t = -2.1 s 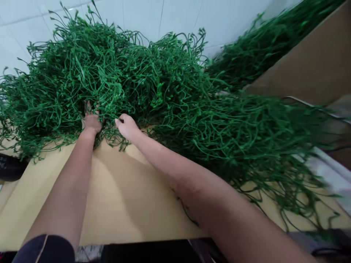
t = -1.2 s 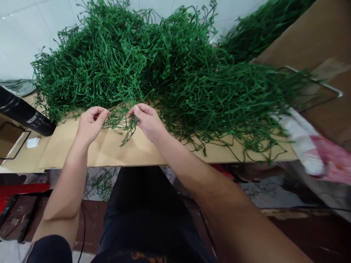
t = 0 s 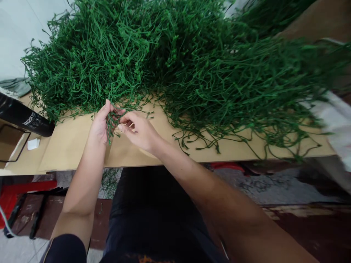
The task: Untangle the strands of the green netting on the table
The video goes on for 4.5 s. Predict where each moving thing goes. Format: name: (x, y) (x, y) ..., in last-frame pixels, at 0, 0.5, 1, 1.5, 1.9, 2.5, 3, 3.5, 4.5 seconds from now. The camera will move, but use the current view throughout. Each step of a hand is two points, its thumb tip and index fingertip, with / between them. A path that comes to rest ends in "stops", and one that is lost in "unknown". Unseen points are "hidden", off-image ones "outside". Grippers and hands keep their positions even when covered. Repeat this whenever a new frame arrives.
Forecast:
small tangled bunch of green strands: (114, 122) (122, 118) (125, 119) (116, 119) (123, 119) (126, 118) (115, 117) (128, 117) (132, 113)
green plastic strand: hidden hidden (127, 130) (120, 148) hidden hidden hidden hidden hidden
green plastic strand: hidden hidden hidden hidden hidden (119, 128) (114, 153) hidden hidden
left hand: (107, 97)/(117, 109) (116, 97)/(124, 103) (120, 106)/(122, 111) (108, 106)/(112, 109) (115, 104)/(119, 107) (121, 99)/(124, 108) (105, 102)/(111, 107) (125, 104)/(131, 108) (131, 117)/(137, 105)
right hand: (119, 127)/(122, 126) (114, 128)/(121, 130) (127, 132)/(131, 140) (128, 165)/(129, 175) unknown

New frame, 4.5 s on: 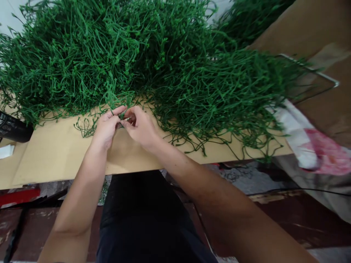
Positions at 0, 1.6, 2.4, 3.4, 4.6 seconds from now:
small tangled bunch of green strands: (122, 117) (106, 119) (120, 122) (102, 122) (106, 123)
left hand: (121, 121)/(127, 108) (101, 109)/(104, 112) (121, 111)/(126, 111) (112, 107)/(117, 111) (109, 105)/(110, 116)
right hand: (122, 122)/(126, 117) (127, 160)/(137, 170) (211, 80)/(204, 79) (132, 156)/(139, 166) (139, 122)/(140, 121)

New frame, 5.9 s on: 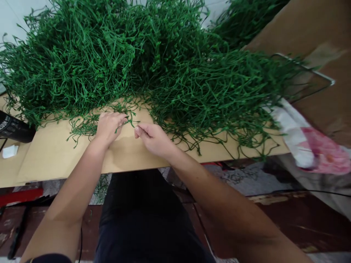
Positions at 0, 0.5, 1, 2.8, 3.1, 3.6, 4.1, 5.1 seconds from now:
small tangled bunch of green strands: (93, 126) (87, 127) (83, 125) hidden (73, 131) (80, 129) (81, 130) (76, 134)
green plastic strand: (129, 123) (119, 158) hidden hidden hidden hidden hidden hidden
left hand: (124, 120)/(125, 124) (116, 118)/(118, 123) (109, 112)/(113, 106) unknown
right hand: (134, 129)/(138, 139) (139, 159)/(141, 170) (221, 83)/(247, 57) (107, 155)/(114, 166) (173, 97)/(178, 106) (108, 116)/(108, 106) (113, 107)/(119, 113) (135, 107)/(141, 123)

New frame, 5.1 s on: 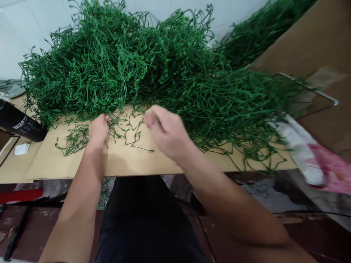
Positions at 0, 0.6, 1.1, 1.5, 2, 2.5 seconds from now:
small tangled bunch of green strands: (85, 135) (90, 134) (85, 136) (82, 136) (92, 134) (92, 132)
green plastic strand: hidden (122, 124) (115, 135) hidden hidden hidden
left hand: (105, 116)/(107, 122) (116, 115)/(114, 124) (107, 117)/(107, 123) (110, 113)/(111, 121) (126, 122)/(124, 127) (124, 110)/(116, 106)
right hand: (149, 113)/(152, 129) (123, 120)/(126, 117) (122, 130)/(127, 142) (203, 80)/(204, 84) (123, 116)/(126, 121) (129, 118)/(126, 118)

